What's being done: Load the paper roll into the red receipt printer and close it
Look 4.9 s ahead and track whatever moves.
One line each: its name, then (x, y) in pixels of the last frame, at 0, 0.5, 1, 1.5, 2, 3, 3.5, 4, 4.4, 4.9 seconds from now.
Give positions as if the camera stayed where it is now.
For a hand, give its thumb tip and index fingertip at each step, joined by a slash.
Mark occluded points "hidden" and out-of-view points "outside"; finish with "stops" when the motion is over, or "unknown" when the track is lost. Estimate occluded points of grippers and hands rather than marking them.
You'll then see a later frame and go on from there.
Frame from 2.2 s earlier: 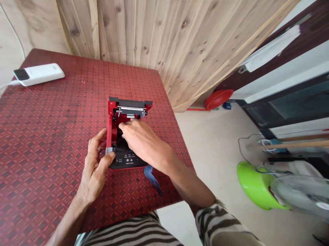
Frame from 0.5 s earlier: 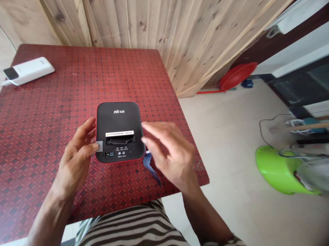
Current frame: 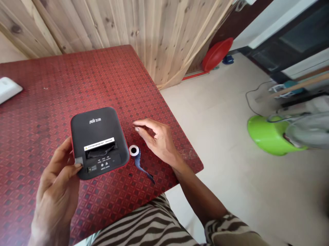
dark paper roll with white end: hidden (101, 137) (98, 138) (134, 103) (125, 119) stops
dark paper roll with white end: (134, 152) (134, 152) (134, 152) (134, 152) (134, 152) (101, 138) (104, 134) (95, 139) (98, 140) hidden
left hand: (84, 158)/(78, 135) (80, 153)/(78, 135) (85, 154)/(79, 133) (84, 152)/(78, 133) (83, 154)/(77, 134) (83, 156)/(79, 136) (84, 155)/(79, 136) (58, 145)/(69, 130) (60, 105)/(69, 102) (84, 146)/(85, 130)
right hand: (136, 127)/(131, 126) (115, 130)/(109, 130) (98, 132)/(95, 137) (127, 115)/(128, 103) (125, 125)/(125, 117) (102, 139)/(98, 141) (102, 135)/(99, 136) (95, 162)/(87, 155) (103, 156)/(103, 161) (105, 156)/(102, 162)

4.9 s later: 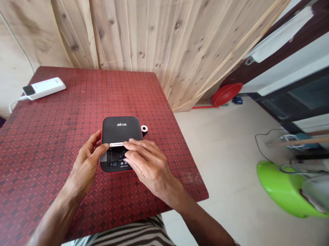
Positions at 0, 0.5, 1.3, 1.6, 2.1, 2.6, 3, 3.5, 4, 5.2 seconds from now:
dark paper roll with white end: (144, 130) (144, 130) (144, 130) (144, 130) (144, 130) (144, 130) (144, 130) (144, 130) (165, 118) (119, 138)
dark paper roll with white end: hidden hidden (120, 139) (120, 139) (119, 139) (169, 158) (148, 158) stops
left hand: (112, 141)/(110, 129) (105, 151)/(104, 134) (108, 151)/(105, 135) (103, 150)/(102, 134) (108, 145)/(106, 131) stops
right hand: (127, 155)/(123, 159) (146, 148)/(143, 144) (148, 139)/(144, 139) (124, 137)/(117, 137) (118, 140)/(118, 138) (163, 166)/(162, 152) (146, 161)/(141, 152) (149, 137)/(148, 126) (157, 122)/(154, 116) (124, 134)/(120, 138)

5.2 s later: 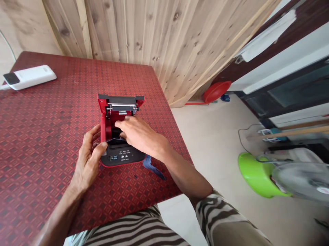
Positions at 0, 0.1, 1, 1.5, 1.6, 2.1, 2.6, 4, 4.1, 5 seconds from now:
dark paper roll with white end: (117, 132) hidden hidden hidden hidden hidden (121, 138) (150, 117) (146, 120) hidden
dark paper roll with white end: (146, 149) (146, 149) (146, 149) (146, 149) (146, 149) (146, 149) (146, 149) (146, 149) (146, 149) (139, 134)
left hand: (107, 139)/(103, 125) (106, 139)/(103, 125) (109, 130)/(105, 119) (109, 136)/(105, 123) (107, 137)/(104, 125) (107, 147)/(104, 129) (107, 148)/(104, 129) (106, 139)/(103, 124) stops

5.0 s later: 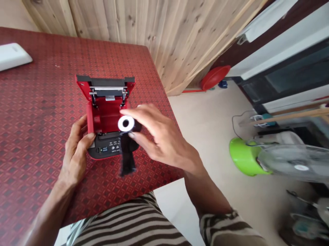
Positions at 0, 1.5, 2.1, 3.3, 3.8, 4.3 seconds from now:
red and black receipt printer: (109, 120) (114, 127) (113, 124) (112, 119) (111, 121) (110, 122)
dark paper roll with white end: (129, 124) (113, 132) hidden (114, 121) (107, 122) (156, 133)
left hand: (95, 132)/(92, 116) (92, 112)/(90, 101) (100, 127)/(97, 112) (95, 137)/(91, 119) (96, 134)/(91, 118) (95, 133)/(91, 117)
right hand: (131, 131)/(120, 120) (121, 140)/(118, 145) (119, 142)/(116, 144) (131, 119)/(124, 120) (108, 117)/(106, 120) (148, 140)/(148, 127)

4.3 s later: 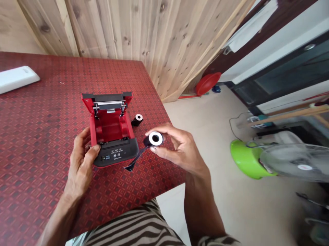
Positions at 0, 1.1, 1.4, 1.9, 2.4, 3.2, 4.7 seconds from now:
dark paper roll with white end: (138, 120) (149, 117) (111, 134) (110, 132) (111, 130) hidden (114, 131)
dark paper roll with white end: (154, 140) (140, 143) stops
right hand: (147, 147)/(146, 135) (141, 125)/(137, 110) (117, 132)/(108, 134) (114, 124)/(109, 131) (115, 150)/(111, 148) (119, 150)/(115, 152) (124, 134)/(119, 136)

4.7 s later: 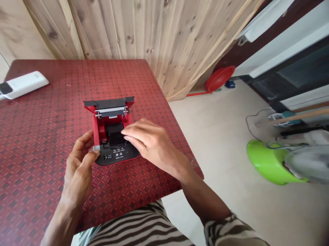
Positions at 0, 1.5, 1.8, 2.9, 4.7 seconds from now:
dark paper roll with white end: (115, 131) (141, 108) (134, 113) stops
dark paper roll with white end: (142, 143) (142, 143) (142, 143) (145, 133) (114, 139)
left hand: (99, 146)/(95, 131) (95, 149)/(92, 132) (95, 148)/(93, 131) (96, 149)/(93, 132) (97, 118)/(95, 112)
right hand: (125, 134)/(120, 135) (138, 113)/(141, 108) (132, 117)/(133, 113) (141, 140)/(135, 129) (123, 152)/(120, 158)

